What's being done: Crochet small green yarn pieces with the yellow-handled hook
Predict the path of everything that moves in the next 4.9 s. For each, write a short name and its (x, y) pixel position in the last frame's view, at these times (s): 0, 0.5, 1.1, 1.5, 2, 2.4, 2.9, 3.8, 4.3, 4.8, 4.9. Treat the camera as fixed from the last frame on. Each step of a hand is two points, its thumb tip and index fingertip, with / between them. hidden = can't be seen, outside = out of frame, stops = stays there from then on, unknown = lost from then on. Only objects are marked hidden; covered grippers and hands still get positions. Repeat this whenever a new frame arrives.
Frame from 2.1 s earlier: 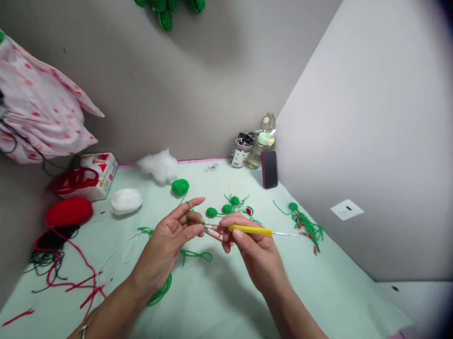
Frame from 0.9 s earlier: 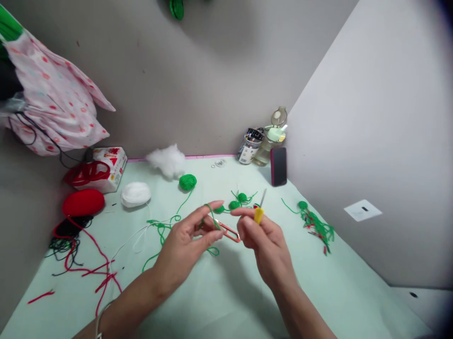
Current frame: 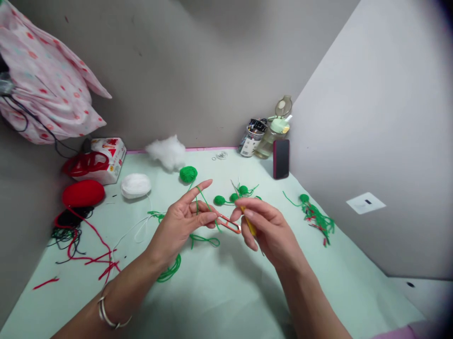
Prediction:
yellow-handled crochet hook: (249, 224) (264, 215) (252, 215) (237, 267) (250, 209) (249, 285) (275, 246) (283, 230) (293, 256) (280, 226) (279, 226)
red metal hair clip: (226, 222) (225, 221) (223, 219) (215, 214) (222, 221) (224, 219) (223, 217) (226, 223) stops
green yarn strand: (205, 201) (214, 209) (220, 214) (209, 202) (221, 214) (210, 205) (213, 208) (215, 210) stops
left hand: (221, 210)/(211, 180) (232, 234)/(216, 189) (232, 240)/(230, 197) (220, 209)/(215, 189) (235, 227)/(223, 193) (226, 217)/(213, 190) (224, 217)/(220, 195) (226, 222)/(223, 198) (226, 220)/(223, 197) (225, 223)/(226, 201) (225, 222)/(225, 201)
right hand: (246, 208)/(236, 198) (256, 208)/(237, 218) (244, 211)/(234, 232) (226, 239)/(211, 227) (243, 207)/(237, 230) (234, 245)/(217, 237) (244, 233)/(233, 223) (261, 227)/(249, 226) (254, 237)/(240, 235) (261, 223)/(250, 224) (261, 223)/(249, 224)

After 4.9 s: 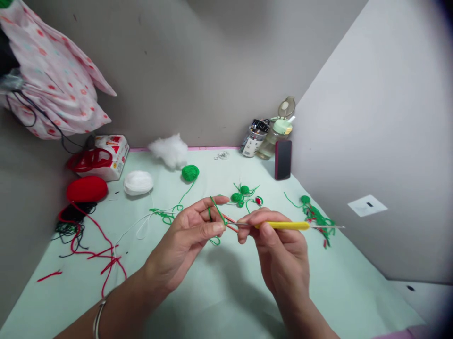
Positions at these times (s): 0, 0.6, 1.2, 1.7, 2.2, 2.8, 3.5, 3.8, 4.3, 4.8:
yellow-handled crochet hook: (282, 225) (282, 225) (288, 231) (293, 216) (303, 245) (274, 242) (263, 220) (257, 278) (293, 246) (285, 224)
green yarn strand: (218, 211) (217, 209) (218, 209) (208, 200) (219, 206) (222, 211) (217, 209) (220, 210) (218, 209) (225, 215)
left hand: (228, 220)/(228, 200) (234, 223)/(227, 199) (231, 220)/(227, 200) (220, 209)/(218, 190) (241, 233)/(220, 190) (236, 225)/(228, 195) (237, 226)/(221, 189) (240, 227)/(225, 195) (233, 222)/(227, 195) (236, 225)/(234, 200)
right hand: (263, 222)/(252, 222) (261, 223)/(249, 226) (260, 224)/(251, 224) (279, 213)/(268, 218) (261, 237)/(252, 235) (244, 241)/(234, 238) (252, 222)/(240, 231) (239, 243)/(232, 238) (264, 235)/(252, 228) (271, 223)/(256, 226)

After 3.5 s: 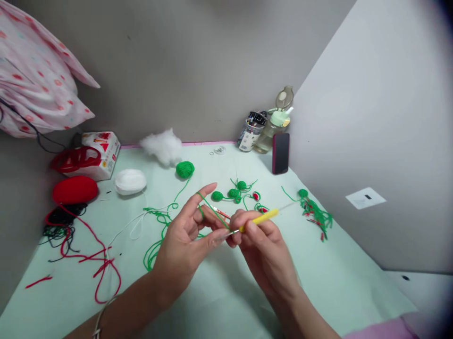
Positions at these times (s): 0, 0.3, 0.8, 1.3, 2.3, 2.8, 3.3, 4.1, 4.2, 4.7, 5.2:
yellow-handled crochet hook: (259, 219) (253, 282) (290, 248) (282, 223) (283, 275) (303, 244) (280, 253) (300, 228) (292, 217) (275, 246) (249, 272)
green yarn strand: (211, 208) (214, 209) (212, 208) (218, 214) (222, 214) (220, 213) (218, 211) (222, 215) (222, 215) (219, 214) (218, 209)
left hand: (232, 226)/(215, 186) (234, 228)/(220, 193) (227, 221)/(222, 193) (230, 225)/(228, 198) (235, 225)/(233, 203) (236, 224)/(234, 204) (234, 222)/(230, 202) (234, 223)/(235, 209) (233, 222)/(232, 207) (236, 224)/(233, 204) (234, 222)/(227, 197)
right hand: (247, 222)/(235, 231) (234, 243)/(225, 240) (260, 236)/(246, 229) (267, 222)/(251, 226) (248, 239)/(236, 232) (262, 231)/(250, 228) (242, 233)/(229, 229) (272, 221)/(260, 220) (275, 215)/(262, 221) (240, 230)/(227, 229) (239, 231)/(229, 225)

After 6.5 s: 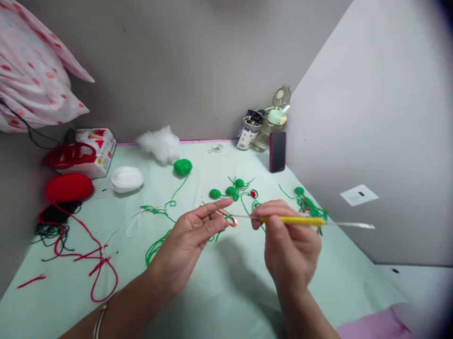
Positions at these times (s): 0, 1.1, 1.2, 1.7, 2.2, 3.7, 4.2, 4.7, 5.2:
yellow-handled crochet hook: (292, 220) (268, 256) (292, 221) (272, 209) (274, 206) (283, 220) (277, 207) (272, 269) (281, 222)
right hand: (263, 216)/(251, 217) (244, 225)/(231, 218) (260, 215)/(249, 214) (258, 208)/(246, 212) (261, 203)/(249, 210) (258, 213)/(246, 213) (266, 206)/(249, 214) (240, 236)/(225, 230) (258, 220)/(243, 220)

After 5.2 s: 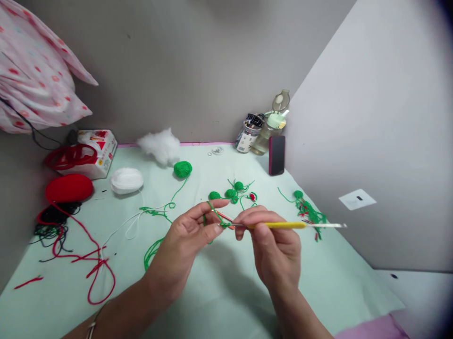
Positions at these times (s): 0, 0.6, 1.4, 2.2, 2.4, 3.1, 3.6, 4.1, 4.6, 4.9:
yellow-handled crochet hook: (279, 225) (246, 272) (274, 218) (258, 260) (280, 233) (272, 211) (279, 214) (278, 275) (287, 230) (275, 234)
right hand: (256, 223)/(242, 223) (229, 238)/(221, 228) (259, 213)/(247, 216) (234, 231)/(223, 224) (250, 224)/(239, 219) (260, 210)/(247, 215) (265, 215)/(249, 219) (241, 246)/(228, 235) (260, 227)/(245, 224) (246, 226)/(231, 225)

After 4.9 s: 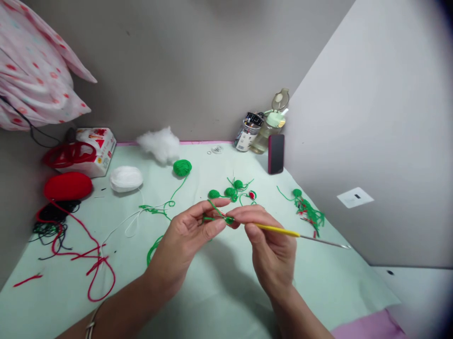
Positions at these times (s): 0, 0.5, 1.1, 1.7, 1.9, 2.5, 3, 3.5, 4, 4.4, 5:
yellow-handled crochet hook: (275, 230) (276, 215) (262, 248) (277, 214) (260, 255) (274, 208) (284, 219) (286, 228) (292, 243) stops
left hand: (229, 218)/(230, 204) (225, 214)/(226, 199) (228, 217)/(223, 193) (228, 217)/(227, 198) (229, 218)/(228, 197) (226, 217)/(230, 202) (226, 217)/(228, 200) (224, 215)/(226, 200) (224, 217)/(223, 210) (225, 215)/(225, 204) (225, 215)/(226, 201)
right hand: (245, 222)/(231, 221) (259, 215)/(245, 216) (239, 223)/(228, 218) (254, 213)/(241, 214) (240, 223)/(230, 217) (263, 208)/(249, 213) (263, 216)/(249, 218) (260, 224)/(244, 222) (259, 232)/(244, 228) stops

